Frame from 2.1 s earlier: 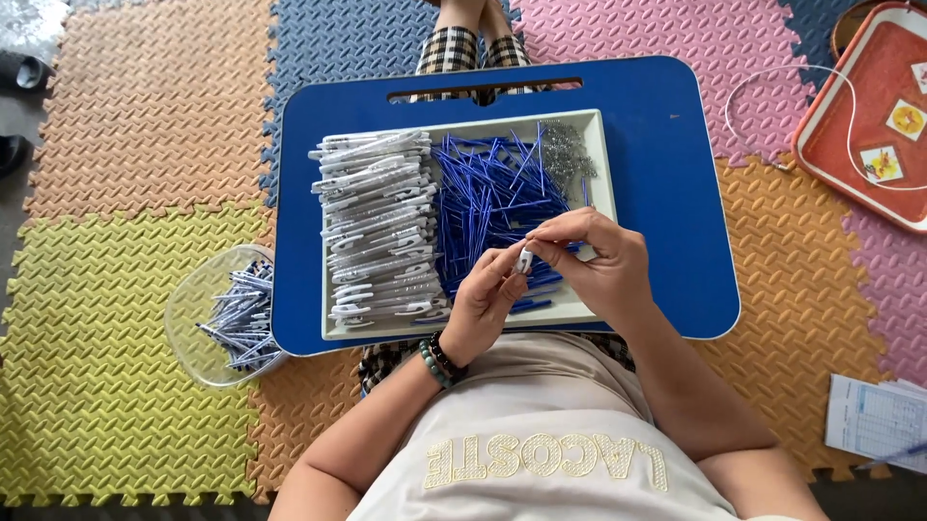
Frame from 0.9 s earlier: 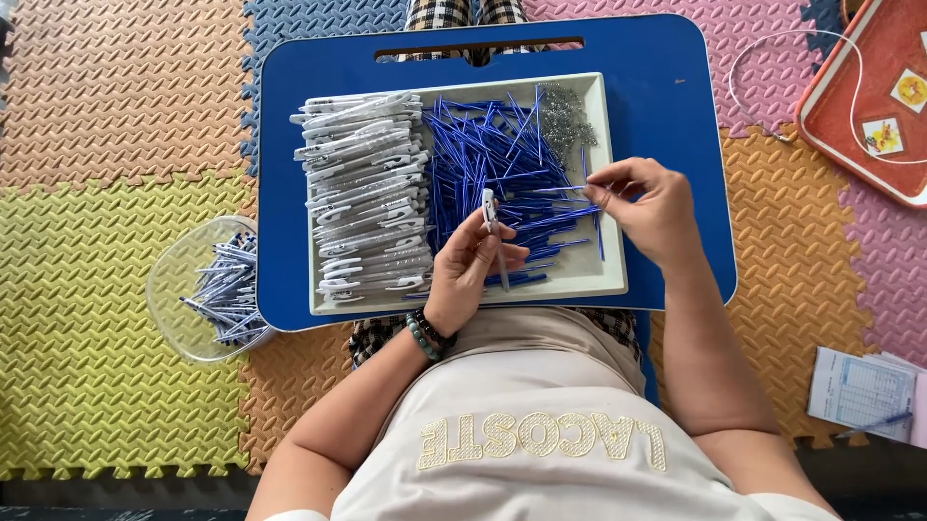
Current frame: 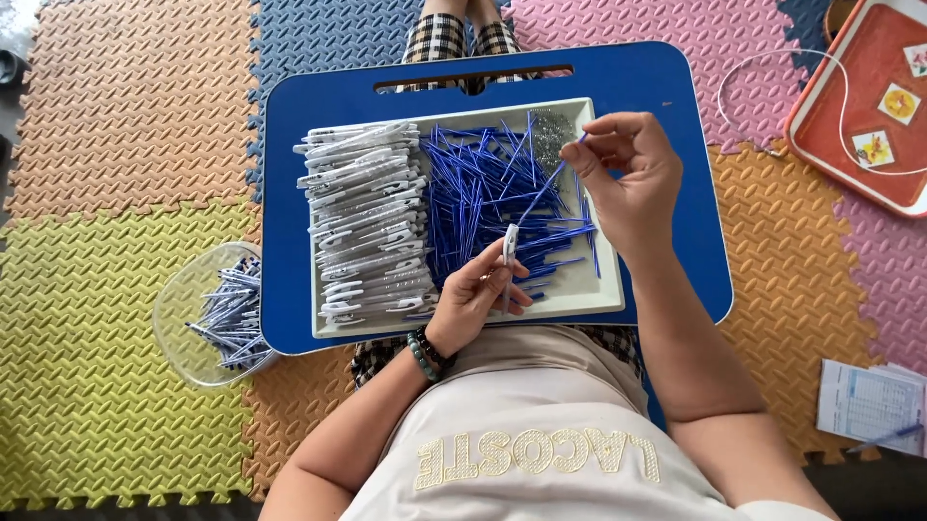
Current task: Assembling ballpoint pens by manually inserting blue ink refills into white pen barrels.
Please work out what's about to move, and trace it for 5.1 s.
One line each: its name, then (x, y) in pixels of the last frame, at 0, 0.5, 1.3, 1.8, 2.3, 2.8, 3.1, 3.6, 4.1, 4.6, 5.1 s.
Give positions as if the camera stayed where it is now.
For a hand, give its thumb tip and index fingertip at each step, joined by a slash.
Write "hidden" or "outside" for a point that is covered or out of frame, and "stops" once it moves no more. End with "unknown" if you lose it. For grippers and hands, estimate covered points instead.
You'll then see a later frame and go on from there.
blue ink refill: (550, 179) (528, 196) hidden hidden hidden hidden hidden hidden hidden hidden hidden
left hand: (503, 271)/(507, 236) (505, 275)/(510, 236) (493, 264)/(484, 217) (494, 265)/(480, 218) (497, 269)/(494, 228) (502, 274)/(505, 235) stops
right hand: (562, 144)/(590, 134) (521, 168)/(534, 152) (558, 207)/(558, 198) (554, 192)/(553, 190) (556, 206)/(559, 202) (543, 200)/(543, 202) (536, 194)/(536, 197) (539, 198)/(538, 180) (526, 190)/(531, 188) (525, 194)/(522, 201) (520, 209)/(514, 213)

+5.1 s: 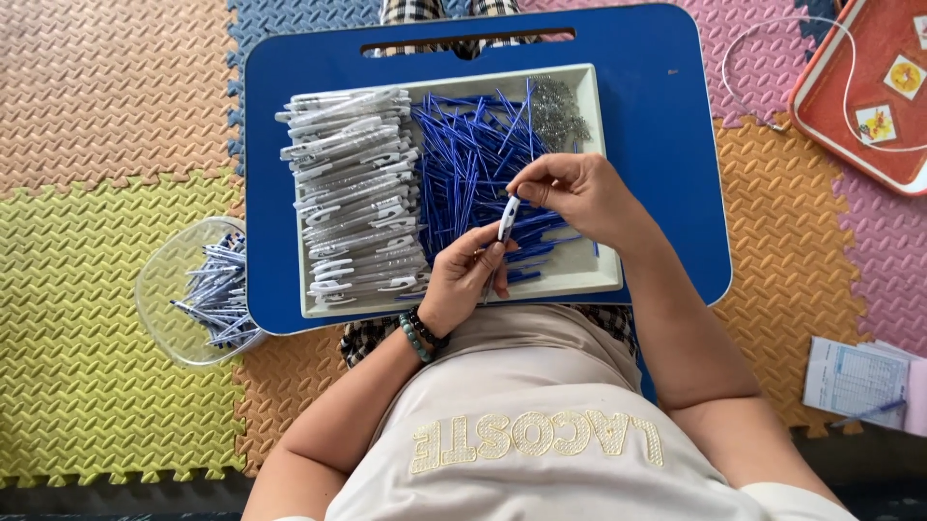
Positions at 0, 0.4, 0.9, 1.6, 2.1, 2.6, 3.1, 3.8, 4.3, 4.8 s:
white pen barrel: (500, 243) (500, 246) (501, 245) (496, 246) (468, 226) (462, 223) (262, 206) hidden hidden hidden
white pen barrel: hidden hidden hidden hidden hidden hidden hidden hidden (336, 199) (261, 199)
left hand: (495, 245)/(506, 219) (496, 246)/(506, 219) (496, 246)/(503, 220) (491, 245)/(498, 215) (453, 213)/(464, 184) (450, 209)/(460, 185) (261, 207)/(243, 182) (280, 210)/(276, 192) (305, 210)/(300, 204) (223, 193)/(225, 167)
right hand: (521, 185)/(513, 189) (520, 188)/(520, 199) (530, 174)/(522, 176) (530, 178)/(524, 168) (576, 159)/(578, 158) (565, 173)/(571, 165) stops

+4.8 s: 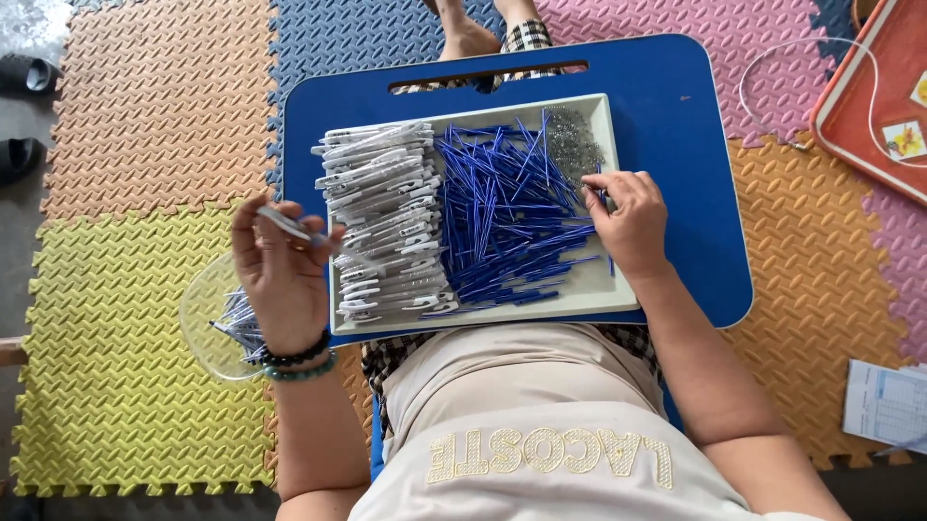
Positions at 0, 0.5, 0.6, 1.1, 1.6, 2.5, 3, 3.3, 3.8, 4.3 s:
white pen barrel: (293, 226) (456, 237) (478, 261) (501, 265) (492, 259) (500, 272) (504, 272) (504, 272) (498, 270) (497, 269)
blue ink refill: hidden hidden hidden hidden hidden (576, 190) (549, 191) (539, 189) hidden hidden
left hand: (259, 222)/(261, 199) (452, 238)/(462, 208) (476, 250)/(480, 214) (496, 260)/(508, 232) (486, 263)/(491, 230) (495, 268)/(500, 240) (499, 270)/(506, 243) (499, 270)/(506, 243) (489, 264)/(496, 238) (490, 263)/(495, 234)
right hand: (584, 190)/(582, 182) (585, 189)/(583, 183) (579, 186)/(577, 182) (525, 226)/(527, 214) (566, 185)/(567, 177) (617, 153)/(608, 158) (567, 156)/(568, 144) (545, 153)/(565, 142) (546, 213)/(549, 210) (548, 205)/(544, 200)

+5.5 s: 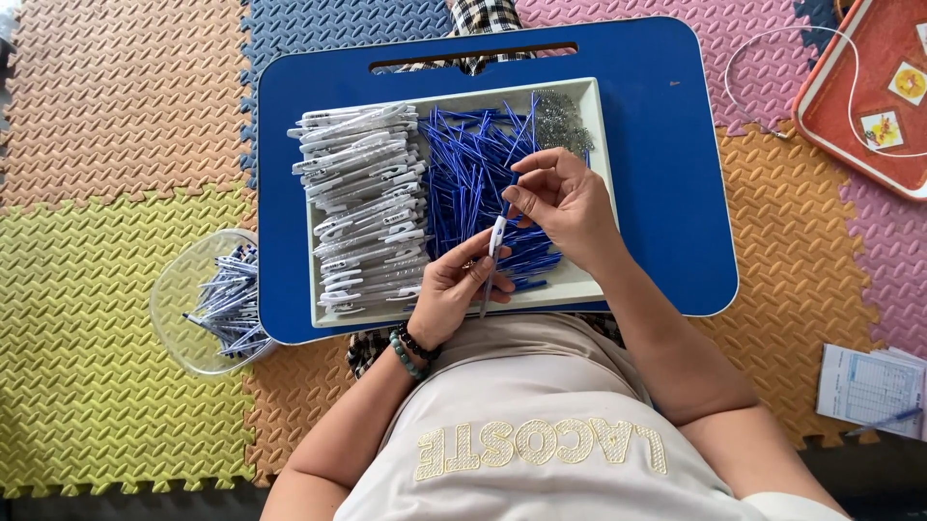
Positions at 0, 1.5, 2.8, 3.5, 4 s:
white pen barrel: (491, 262) (488, 263) (487, 259) (491, 264) (451, 241)
left hand: (485, 260)/(490, 228) (483, 258)/(494, 231) (480, 248)/(489, 224) (486, 250)/(496, 229) (450, 241)/(460, 223)
right hand: (512, 191)/(519, 168) (510, 209)/(513, 211) (514, 203)/(505, 195) (516, 198)/(513, 205) (548, 177)/(544, 176)

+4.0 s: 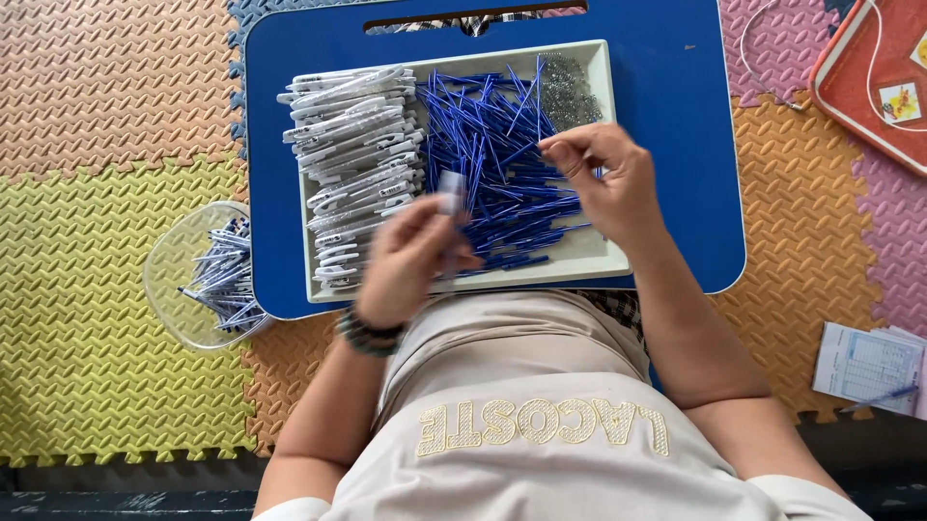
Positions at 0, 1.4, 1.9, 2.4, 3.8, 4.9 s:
left hand: (447, 216)/(458, 199) (343, 215)/(342, 197) (346, 201)/(348, 189) (302, 159)/(294, 135) (494, 226)/(510, 203) (493, 233)/(496, 198)
right hand: (550, 149)/(546, 148) (561, 151)/(563, 149) (581, 140)/(583, 137) (582, 144)/(582, 141) (511, 203)/(517, 191) (610, 170)/(617, 160)

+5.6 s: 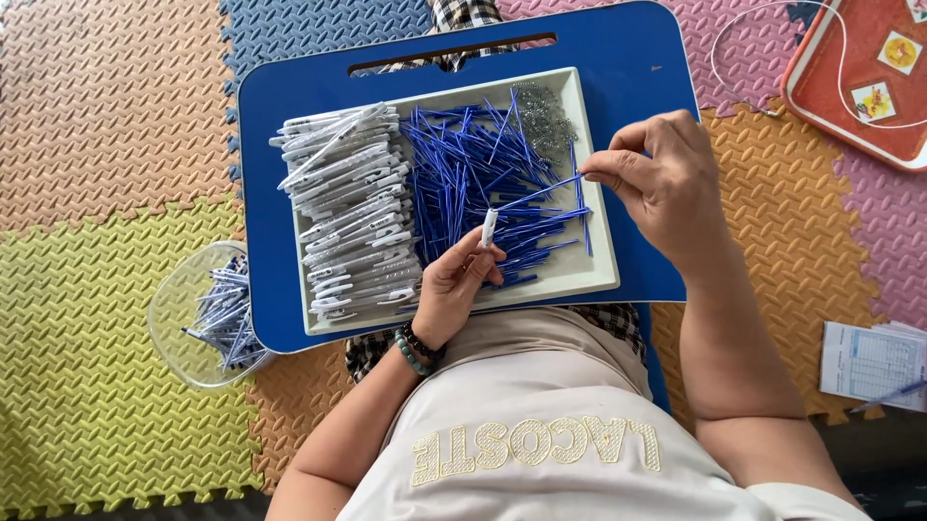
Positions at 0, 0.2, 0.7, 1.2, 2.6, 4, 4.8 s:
right hand: (585, 166)/(586, 167) (579, 155)/(583, 148) (527, 171)/(529, 161) (556, 191)/(557, 186) (514, 181)/(504, 130) (511, 180)/(510, 171) (511, 185)/(509, 187)

